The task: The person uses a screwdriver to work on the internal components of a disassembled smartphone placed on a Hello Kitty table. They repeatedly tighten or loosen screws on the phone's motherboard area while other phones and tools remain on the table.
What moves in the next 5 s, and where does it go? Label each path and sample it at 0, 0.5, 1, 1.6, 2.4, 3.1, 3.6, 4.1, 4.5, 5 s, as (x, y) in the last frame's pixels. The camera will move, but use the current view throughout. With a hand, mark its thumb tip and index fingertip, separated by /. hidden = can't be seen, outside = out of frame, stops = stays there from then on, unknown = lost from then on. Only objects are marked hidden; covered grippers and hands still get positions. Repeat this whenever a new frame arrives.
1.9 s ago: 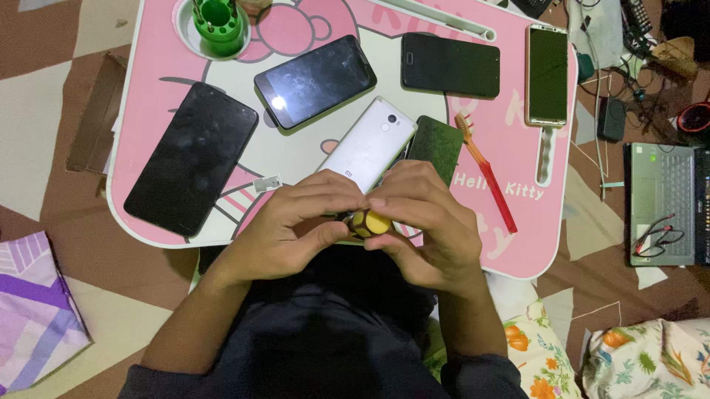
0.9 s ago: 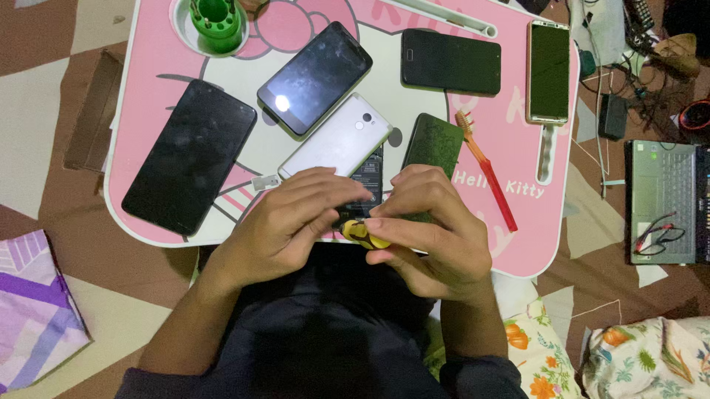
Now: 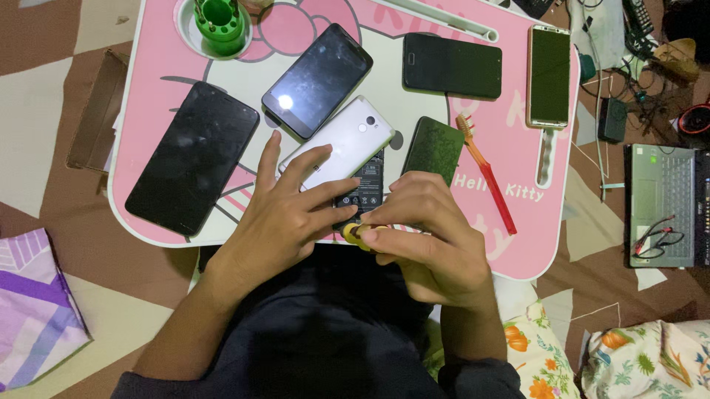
right hand: (361, 252)/(366, 230) (351, 259)/(361, 231) (358, 268)/(365, 235) (355, 265)/(368, 227) (364, 245)/(372, 218) (363, 247)/(370, 227) (360, 270)/(374, 233) (366, 243)/(363, 233) (354, 267)/(365, 241) (357, 254)/(362, 244)

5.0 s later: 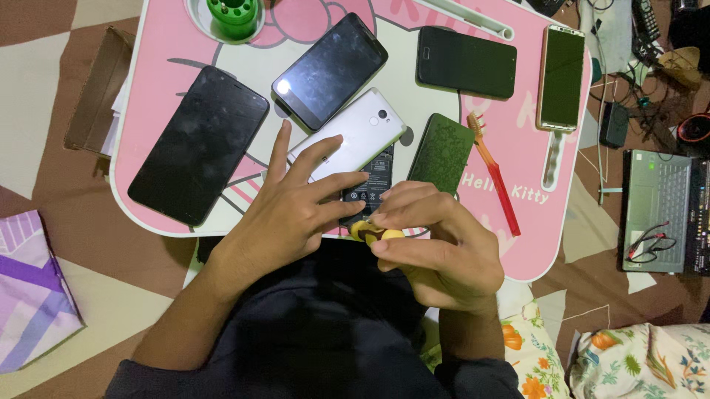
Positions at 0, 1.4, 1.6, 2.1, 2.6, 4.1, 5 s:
right hand: (369, 252)/(376, 243) (381, 238)/(382, 237) (379, 245)/(379, 241) (375, 253)/(377, 230) (387, 262)/(385, 235) (379, 267)/(387, 229) (372, 256)/(379, 223)

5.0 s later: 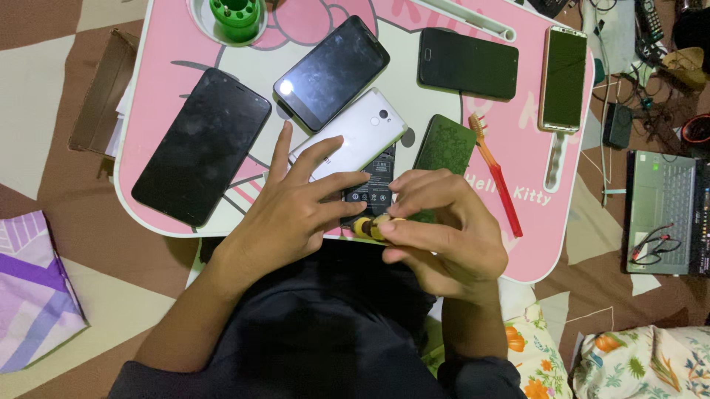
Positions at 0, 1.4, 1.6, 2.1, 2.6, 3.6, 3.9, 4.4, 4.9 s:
left hand: (338, 224)/(362, 211) (339, 222)/(363, 211) (339, 222)/(362, 213) (339, 220)/(374, 212) (355, 243)/(374, 216) (359, 246)/(374, 217) (363, 251)/(376, 226) (363, 244)/(373, 218) (362, 249)/(371, 214)
right hand: (373, 257)/(380, 224) (372, 252)/(380, 224) (376, 276)/(386, 241) (377, 269)/(387, 243) (376, 269)/(385, 244) (373, 276)/(388, 245) (373, 261)/(383, 238) (375, 252)/(383, 231) (375, 249)/(383, 231)

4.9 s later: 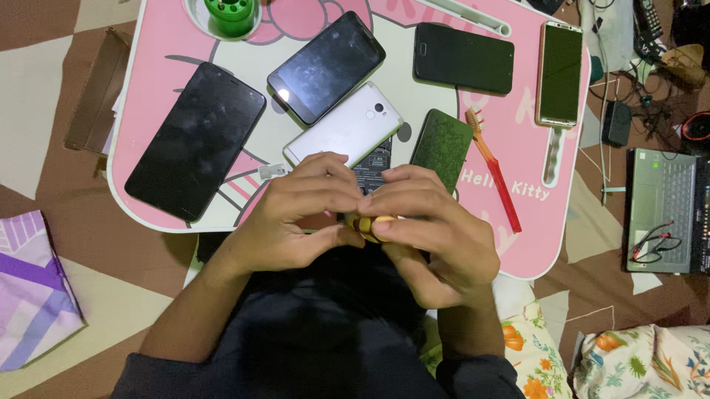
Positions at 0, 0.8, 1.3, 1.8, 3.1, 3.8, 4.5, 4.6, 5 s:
yellow and brown screwdriver: (369, 227) (375, 225) (381, 226) (366, 234) (381, 223) (395, 214) (406, 211) (402, 213) (394, 212)
left hand: (360, 244)/(368, 209) (353, 234)/(364, 208) (372, 245)/(363, 212) (366, 242)/(366, 214) (338, 233)/(348, 197) (337, 230)/(347, 194) stops
right hand: (370, 242)/(378, 224) (358, 245)/(381, 208) (365, 244)/(396, 200) (354, 256)/(370, 209) (361, 234)/(377, 189) (366, 229)/(377, 193) (372, 226)/(385, 190) (372, 229)/(382, 193) (368, 229)/(375, 193)

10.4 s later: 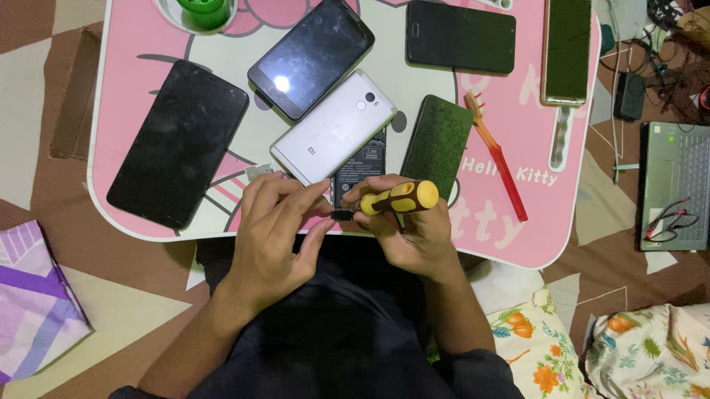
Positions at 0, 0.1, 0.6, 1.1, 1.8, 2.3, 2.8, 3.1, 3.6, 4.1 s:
yellow and brown screwdriver: (395, 199) (395, 199) (393, 199) (386, 204) (379, 215) (376, 218) (381, 213) (375, 217) stops
left hand: (328, 224)/(325, 180) (329, 224)/(326, 181) (328, 225)/(326, 180) (327, 224)/(326, 179) (363, 234)/(372, 204) (358, 224)/(383, 203) (369, 228)/(385, 194) (352, 215)/(388, 189) (354, 228)/(379, 195) (368, 238)/(376, 201)
right hand: (360, 214)/(371, 182) (359, 214)/(370, 182) (355, 212)/(366, 178) (353, 215)/(360, 186) (349, 225)/(366, 196) (380, 236)/(380, 194) (348, 228)/(418, 228) (361, 243)/(388, 196) (345, 241)/(406, 210) (346, 233)/(405, 219)

